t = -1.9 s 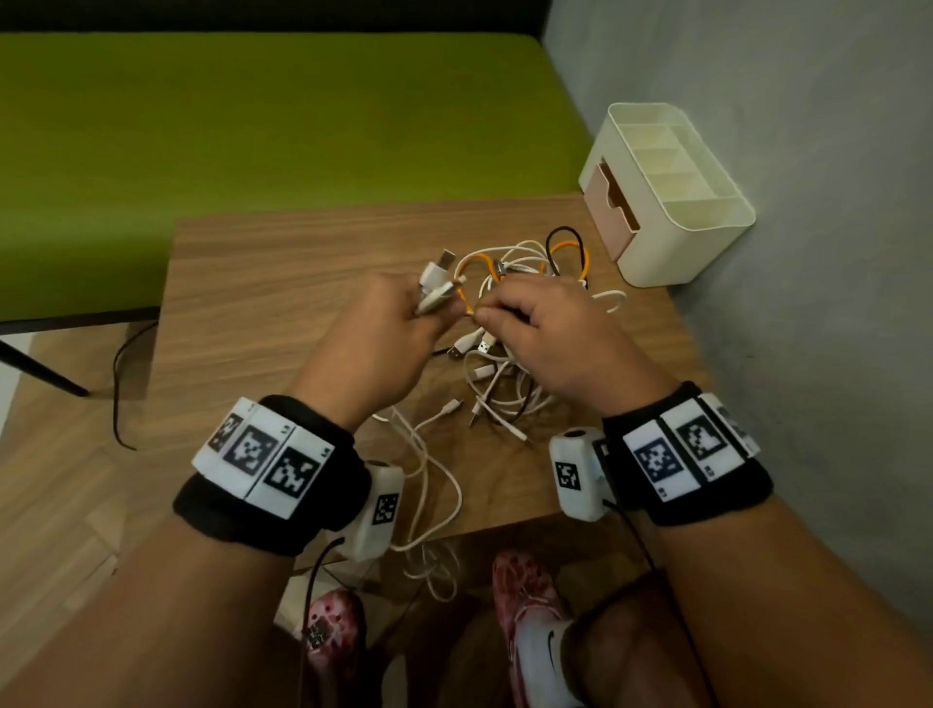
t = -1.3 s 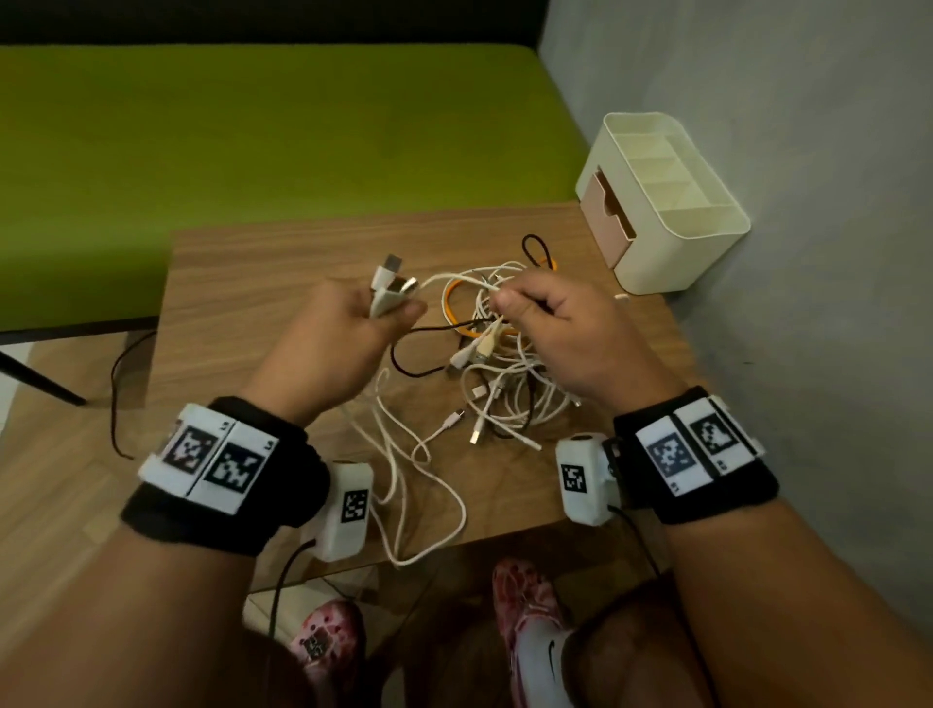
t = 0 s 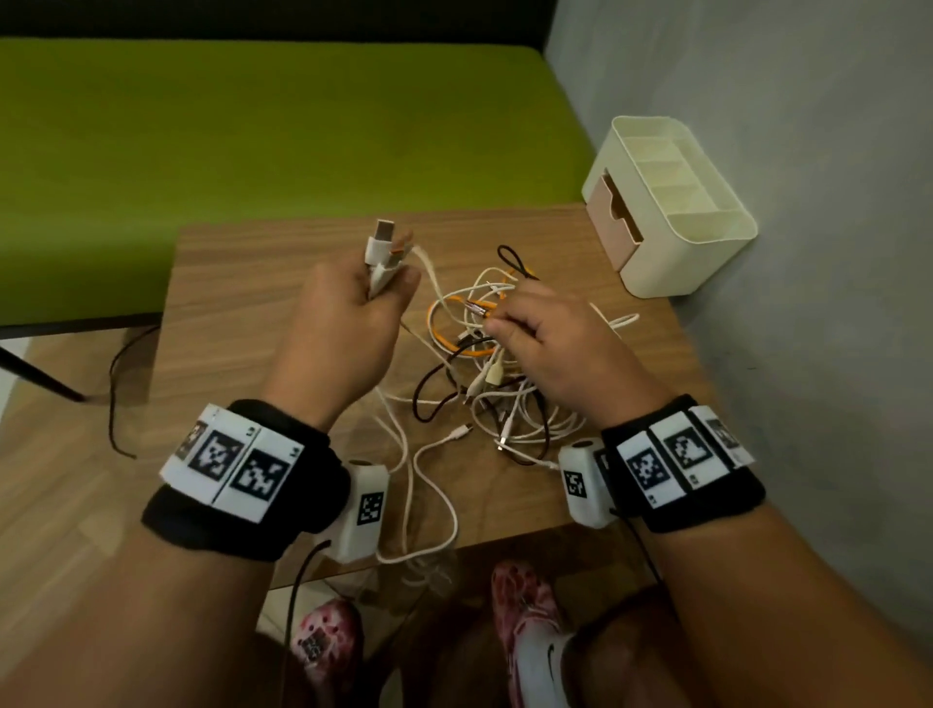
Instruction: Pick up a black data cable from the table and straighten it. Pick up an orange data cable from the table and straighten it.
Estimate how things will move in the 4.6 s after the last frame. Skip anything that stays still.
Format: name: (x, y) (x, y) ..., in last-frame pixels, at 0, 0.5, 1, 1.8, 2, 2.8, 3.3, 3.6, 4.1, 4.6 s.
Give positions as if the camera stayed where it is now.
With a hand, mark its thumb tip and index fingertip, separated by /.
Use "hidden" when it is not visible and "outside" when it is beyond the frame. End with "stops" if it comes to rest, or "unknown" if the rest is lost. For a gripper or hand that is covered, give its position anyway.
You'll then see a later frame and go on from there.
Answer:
bunch of white USB cables: (380, 267) (349, 239) (446, 304) (384, 264) (389, 265) (475, 449) (446, 458) (407, 320) (383, 323) (392, 306)
left hand: (413, 266)/(422, 247) (395, 238)/(399, 272) (468, 309)/(459, 333) (423, 272)/(420, 290) (394, 253)/(443, 283) (498, 296)/(550, 337) (431, 321)/(463, 350) (414, 318)/(441, 339) (376, 303)/(408, 340) (390, 292)/(433, 313)
right hand: (489, 318)/(488, 330) (483, 299)/(491, 323) (478, 310)/(473, 318) (518, 286)/(513, 302) (516, 337)/(510, 352) (534, 623)/(520, 431) (458, 552)/(448, 533) (493, 388)/(488, 387) (490, 399)/(479, 391) (506, 384)/(493, 380)

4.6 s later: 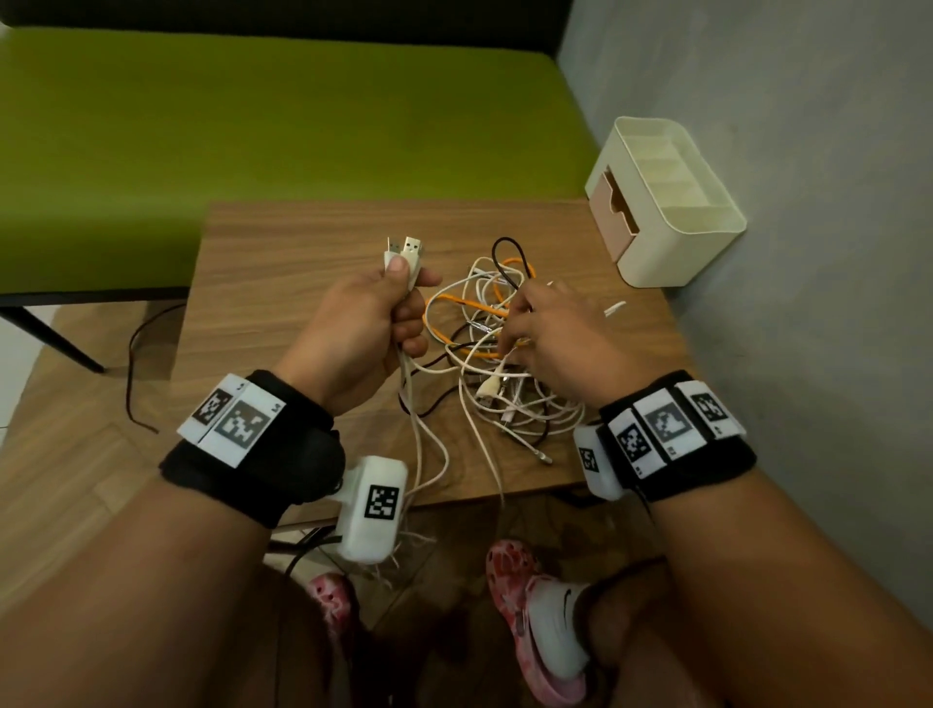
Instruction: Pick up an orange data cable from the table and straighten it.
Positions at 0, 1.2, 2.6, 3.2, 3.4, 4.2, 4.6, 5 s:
bunch of white USB cables: (404, 270) (418, 235) (357, 209) (410, 223) (400, 219) (480, 274) (422, 247) (480, 272)
tangle of white, orange and black cables: (491, 339) (524, 329) stops
left hand: (403, 256)/(440, 279) (423, 232)/(452, 249) (380, 198)/(399, 220) (427, 215)/(449, 244) (408, 207)/(438, 236) (510, 288)/(490, 320) (449, 258)/(447, 282) (502, 280)/(499, 303)
right hand: (504, 353)/(492, 349) (549, 258)/(546, 243) (532, 281)/(530, 261) (459, 295)/(457, 269) (463, 301)/(468, 312) (504, 285)/(513, 286) (532, 270)/(530, 280) (508, 284)/(503, 292)

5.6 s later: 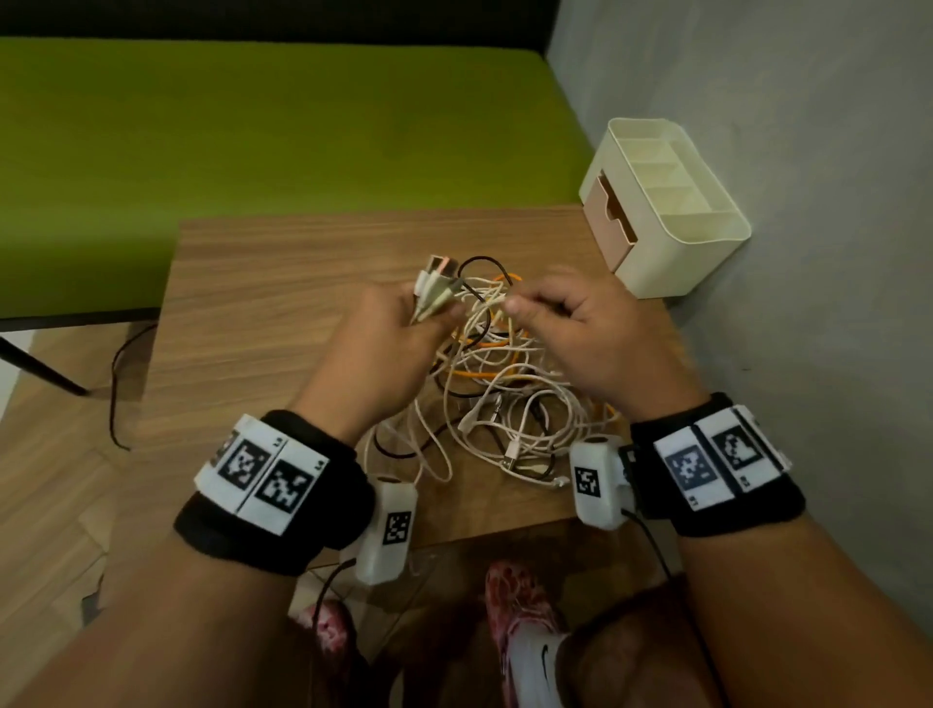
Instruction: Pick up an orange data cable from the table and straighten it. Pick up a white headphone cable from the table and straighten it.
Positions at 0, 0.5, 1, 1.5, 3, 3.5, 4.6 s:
bunch of white USB cables: (432, 295) (373, 256) (428, 284) (364, 241) (470, 303) (393, 284) (413, 301)
left hand: (462, 308)/(460, 325) (410, 261)/(407, 298) (458, 285)/(454, 310) (413, 244)/(408, 291) (474, 309)/(480, 322) (424, 300)/(419, 322) (437, 313)/(439, 346)
right hand: (509, 295)/(498, 304) (508, 301)/(505, 322) (495, 332)/(490, 335) (484, 302)/(509, 333) (496, 298)/(490, 298) (538, 258)/(520, 276) (538, 261)/(523, 277)

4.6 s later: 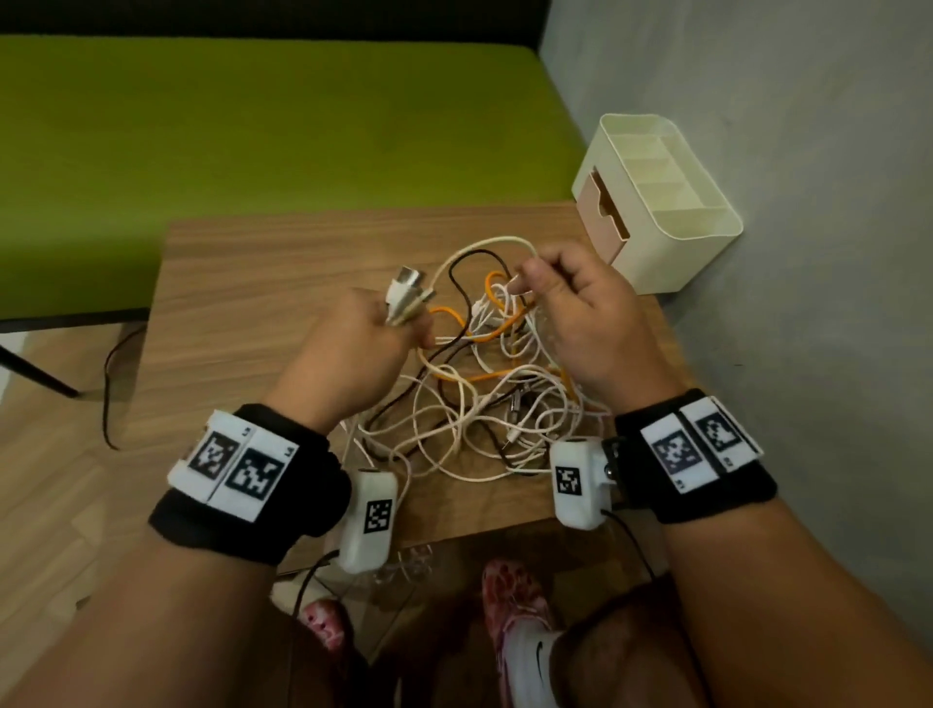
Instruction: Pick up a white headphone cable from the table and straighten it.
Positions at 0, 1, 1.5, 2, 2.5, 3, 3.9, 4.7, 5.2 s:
bunch of white USB cables: (404, 299) (369, 270) (447, 283) (468, 231) (578, 279) (409, 686) (420, 380) (431, 429) (422, 449)
left hand: (429, 312)/(430, 345) (405, 274)/(413, 309) (445, 296)/(450, 317) (555, 277)/(503, 304) (669, 352)/(699, 462) (457, 463)/(491, 533) (447, 383)/(454, 414) (430, 316)/(449, 363) (429, 313)/(443, 359)
right hand: (528, 259)/(514, 274) (519, 273)/(511, 295) (492, 283)/(496, 304) (568, 327)/(569, 344) (644, 650)/(644, 656) outside (440, 364)/(412, 332) (514, 396)/(500, 389) (503, 435)/(472, 422)

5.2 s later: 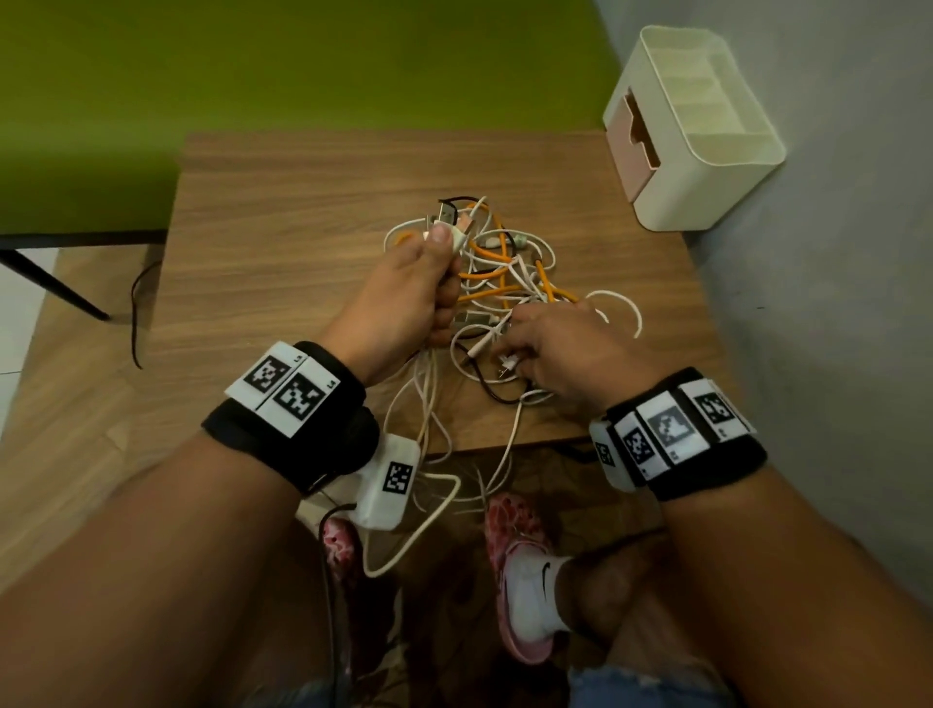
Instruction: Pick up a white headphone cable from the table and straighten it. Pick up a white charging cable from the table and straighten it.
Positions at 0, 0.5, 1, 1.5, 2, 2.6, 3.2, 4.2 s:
bunch of white USB cables: (430, 358) (437, 324) (475, 175) (495, 188) (489, 183) (412, 142) (510, 209) (416, 139)
tangle of white, orange and black cables: (499, 289) (489, 281) (531, 257) stops
left hand: (443, 220)/(454, 269) (443, 210)/(465, 246) (487, 174)/(507, 194) (521, 198)/(530, 205) (512, 186)/(527, 208) (424, 127)/(448, 173) (540, 233)/(540, 243) (468, 144)/(473, 178)
right hand: (511, 358)/(482, 346) (498, 291)/(497, 280) (558, 202)/(566, 177) (520, 209)/(531, 199) (514, 193)/(540, 242) (502, 281)/(517, 294) (544, 210)/(561, 214) (558, 202)/(556, 235)

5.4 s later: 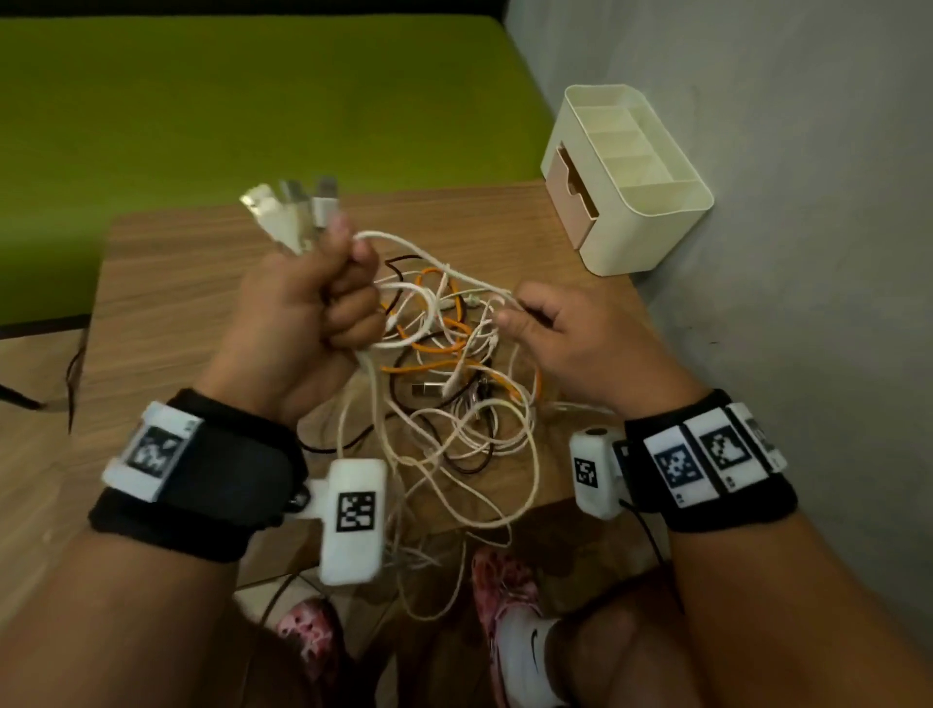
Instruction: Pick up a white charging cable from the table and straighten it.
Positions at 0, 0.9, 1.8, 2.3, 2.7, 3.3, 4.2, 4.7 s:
bunch of white USB cables: (296, 226) (415, 281) (421, 291) (351, 263) (441, 304) (370, 267) (435, 303) (316, 239)
left hand: (357, 229)/(364, 260) (457, 286)/(456, 316) (457, 302)/(454, 328) (387, 269)/(409, 285) (458, 312)/(469, 331) (402, 262)/(416, 293) (449, 311)/(461, 323) (371, 232)/(386, 260)
right hand: (493, 313)/(519, 343) (479, 294)/(480, 312) (485, 286)/(487, 303) (528, 253)/(521, 273) (488, 281)/(480, 283) (493, 312)/(505, 297) (475, 304)/(468, 311) (488, 273)/(482, 296)

